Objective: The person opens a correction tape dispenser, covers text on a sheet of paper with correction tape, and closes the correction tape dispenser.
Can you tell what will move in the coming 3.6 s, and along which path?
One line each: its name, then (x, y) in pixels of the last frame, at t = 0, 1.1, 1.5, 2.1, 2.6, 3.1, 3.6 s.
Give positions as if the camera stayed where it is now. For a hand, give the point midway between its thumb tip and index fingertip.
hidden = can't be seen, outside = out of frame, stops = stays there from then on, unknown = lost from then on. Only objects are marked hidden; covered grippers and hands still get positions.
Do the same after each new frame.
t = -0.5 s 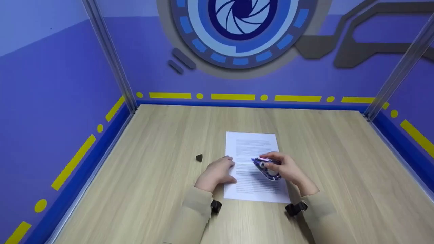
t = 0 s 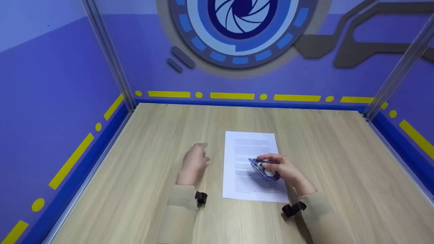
small dark dispenser cap: hidden (221, 158) (233, 161) (239, 164) stops
left hand: (210, 154) (229, 161) (242, 166) (249, 170) (251, 172) stops
right hand: (262, 164) (258, 168) (258, 168) (257, 168) (258, 170) (258, 172) (257, 169)

